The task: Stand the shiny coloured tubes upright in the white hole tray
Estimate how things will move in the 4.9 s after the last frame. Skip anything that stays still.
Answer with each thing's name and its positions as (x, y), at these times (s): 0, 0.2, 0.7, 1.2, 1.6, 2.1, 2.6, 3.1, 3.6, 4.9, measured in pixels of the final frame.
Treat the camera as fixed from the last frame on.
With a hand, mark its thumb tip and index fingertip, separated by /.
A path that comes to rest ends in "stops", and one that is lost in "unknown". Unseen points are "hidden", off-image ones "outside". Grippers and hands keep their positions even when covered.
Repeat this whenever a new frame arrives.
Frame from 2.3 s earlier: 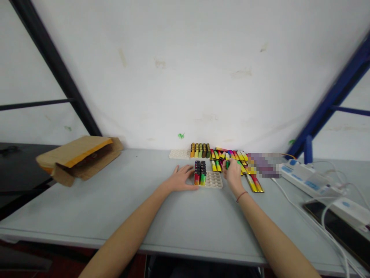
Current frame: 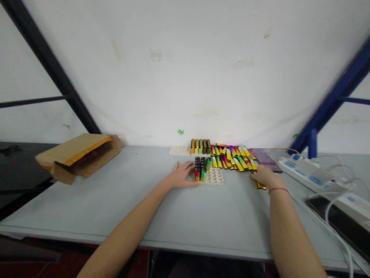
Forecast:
gold shiny tube: (258, 185) (256, 185) (246, 170) (240, 161) (229, 166) (233, 163) (232, 162) (234, 162) hidden (209, 167)
right hand: (252, 176)/(256, 172) (251, 179)/(255, 181) (243, 175)/(245, 177) (246, 149)/(244, 153) (227, 152)/(227, 156) (235, 153)/(233, 163) stops

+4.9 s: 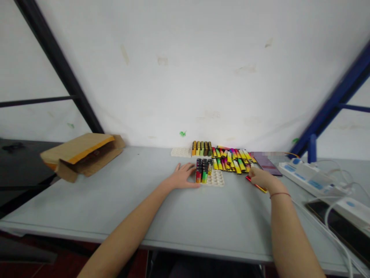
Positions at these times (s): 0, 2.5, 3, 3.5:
red and gold shiny tube: (256, 185) (233, 165) (211, 171) (211, 172)
right hand: (253, 181)/(249, 180) (234, 156)/(230, 163) (213, 164)/(209, 162) (212, 166)/(209, 163)

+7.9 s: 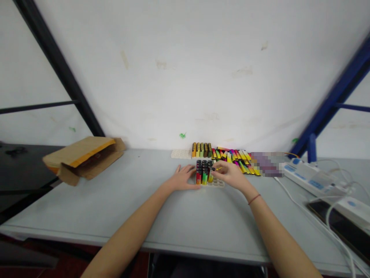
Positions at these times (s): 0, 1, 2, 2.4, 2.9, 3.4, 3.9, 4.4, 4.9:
gold shiny tube: hidden hidden (242, 158) (231, 163) (231, 165) (234, 163) (234, 164) (235, 164) (228, 164)
right hand: (212, 173)/(212, 171) (228, 162)/(233, 165) (241, 158)/(243, 156) (230, 157)/(232, 160) (231, 153)/(229, 158) (236, 157)/(234, 165) (239, 156)/(236, 166) (236, 156)/(233, 167) (228, 154)/(226, 163)

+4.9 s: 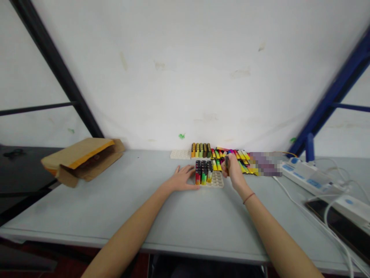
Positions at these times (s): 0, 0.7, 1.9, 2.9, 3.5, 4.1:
gold shiny tube: (227, 164) (211, 177) stops
magenta and gold shiny tube: (225, 164) (225, 164) (225, 164) (225, 165) (238, 156) (241, 162)
right hand: (227, 154)/(226, 163) (215, 175)/(215, 173) (232, 161)/(230, 161) (227, 166)/(229, 166) (237, 157)/(239, 158) (244, 152)/(240, 163)

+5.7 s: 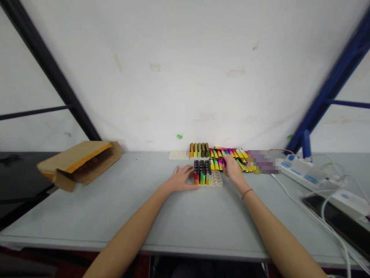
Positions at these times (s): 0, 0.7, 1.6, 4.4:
left hand: (199, 188)/(196, 169) (199, 188)/(196, 169) (198, 189)/(196, 169) (173, 152)/(169, 128)

